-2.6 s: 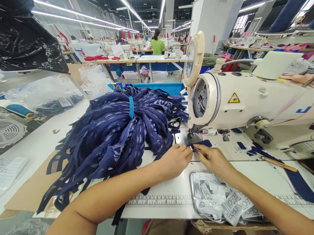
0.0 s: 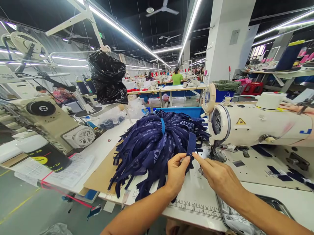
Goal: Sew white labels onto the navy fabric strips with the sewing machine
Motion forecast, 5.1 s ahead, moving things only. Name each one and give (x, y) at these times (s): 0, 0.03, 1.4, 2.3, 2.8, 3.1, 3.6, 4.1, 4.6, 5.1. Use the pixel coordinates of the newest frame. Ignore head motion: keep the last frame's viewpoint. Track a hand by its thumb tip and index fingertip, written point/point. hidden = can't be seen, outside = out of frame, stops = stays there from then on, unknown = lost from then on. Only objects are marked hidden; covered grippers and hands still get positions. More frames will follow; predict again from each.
navy fabric strip: (191, 146) (191, 146) (191, 154) (200, 167) (195, 150) (200, 146) (237, 170) (224, 161) (222, 160) (219, 161)
left hand: (191, 157)/(191, 157) (191, 157)/(191, 157) (191, 156)/(192, 162) (202, 165)/(199, 170) (184, 156)/(186, 164) (192, 151)/(192, 156) (225, 170)/(225, 171) (218, 166)/(221, 163) (213, 165)/(217, 159) (204, 158)/(210, 156)
right hand: (208, 166)/(192, 153) (208, 166)/(192, 153) (202, 165)/(189, 153) (203, 154)/(207, 164) unknown

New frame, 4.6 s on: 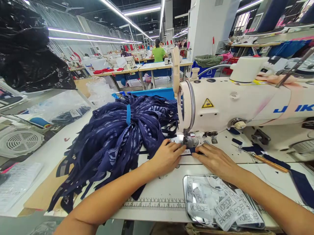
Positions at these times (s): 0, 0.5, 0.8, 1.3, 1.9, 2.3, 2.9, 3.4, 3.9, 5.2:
navy fabric strip: (191, 150) (189, 152) (190, 152) (189, 153) (191, 153) (190, 152) (185, 147) (186, 146) (186, 144) (184, 143)
left hand: (182, 157)/(186, 149) (174, 150)/(180, 146) (174, 152)/(178, 148) (181, 156)/(180, 146) (182, 151)/(184, 150) (185, 155)/(185, 153) (183, 153)/(185, 147) (183, 155)/(185, 146) (181, 152)/(185, 145) (180, 145)/(182, 138)
right hand: (201, 157)/(192, 156) (201, 159)/(193, 159) (200, 159)/(192, 159) (198, 160)/(191, 158) (199, 159)/(191, 156) (199, 159)/(191, 157) (195, 153)/(188, 152) (196, 153)/(188, 152) (196, 151)/(188, 149) (194, 149)/(188, 142)

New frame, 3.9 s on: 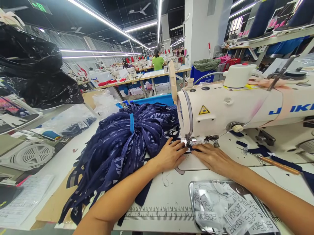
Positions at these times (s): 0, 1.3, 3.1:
navy fabric strip: (189, 149) (188, 148) (171, 153)
left hand: (185, 157)/(189, 150) (184, 150)/(186, 143) (159, 177)/(162, 179)
right hand: (200, 155)/(192, 154) (198, 153)/(192, 146) (213, 145)/(220, 150)

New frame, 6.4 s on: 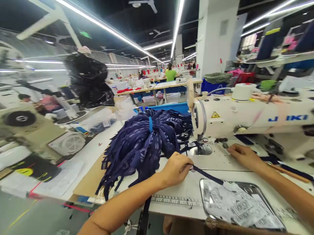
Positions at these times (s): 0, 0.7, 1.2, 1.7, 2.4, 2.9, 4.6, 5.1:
navy fabric strip: (202, 172) (206, 154) (201, 154) (200, 155) (200, 156) (201, 157) (208, 152) (186, 145)
left hand: (190, 167)/(194, 168) (195, 164)/(199, 164) (196, 165)/(198, 163) (196, 167)/(198, 164) (196, 165)/(198, 163) (196, 165)/(198, 164) (199, 157)/(200, 160) (181, 155)/(181, 154)
right hand: (227, 149)/(237, 155) (213, 162)/(210, 164) (202, 152)/(199, 148) (202, 154)/(198, 152) (202, 155)/(198, 153) (203, 157)/(199, 154) (272, 161)/(265, 162) (232, 179)/(213, 166)

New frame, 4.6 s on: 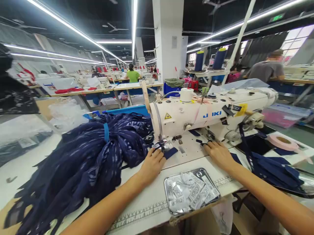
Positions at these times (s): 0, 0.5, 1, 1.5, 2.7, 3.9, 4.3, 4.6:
navy fabric strip: (169, 153) (148, 152) (139, 153) (139, 154) (143, 165) (140, 150) (175, 166) (170, 157)
left hand: (162, 161)/(164, 163) (143, 165)/(143, 164) (137, 165)/(138, 166) (137, 165)/(138, 166) (144, 169)/(143, 171) (136, 161)/(138, 164) (165, 165)/(165, 167) (168, 162)/(169, 158)
right hand: (211, 148)/(208, 150) (188, 174)/(171, 169) (158, 167)/(144, 161) (156, 166)/(143, 162) (146, 169)/(146, 171) (184, 198)/(193, 209) (199, 148)/(200, 153) (172, 159)/(169, 163)

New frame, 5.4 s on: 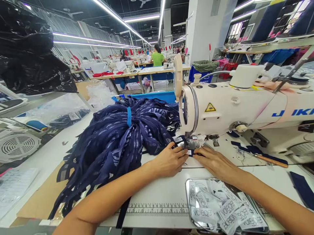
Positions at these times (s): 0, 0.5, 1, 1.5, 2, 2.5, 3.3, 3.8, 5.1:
navy fabric strip: (191, 152) (190, 150) (188, 146) (188, 146) (187, 145) (178, 138) hidden hidden hidden
navy fabric strip: hidden hidden hidden hidden hidden hidden (169, 133) (168, 146) (153, 139)
white printed label: hidden hidden hidden hidden hidden hidden (203, 145) (175, 152) (161, 143)
left hand: (183, 165)/(190, 157) (183, 164)/(188, 155) (182, 160)/(187, 152) (182, 159)/(186, 152) (180, 154)/(185, 147) (180, 151)/(182, 142) (165, 142)/(166, 143) (163, 152)/(166, 156) (150, 148)/(152, 149)
right hand: (200, 159)/(191, 160) (199, 156)/(191, 158) (198, 153)/(190, 153) (197, 153)/(189, 151) (195, 152)/(188, 148) (202, 146)/(201, 145) (205, 147)/(209, 151) (177, 152)/(185, 157) (160, 150)/(164, 155)

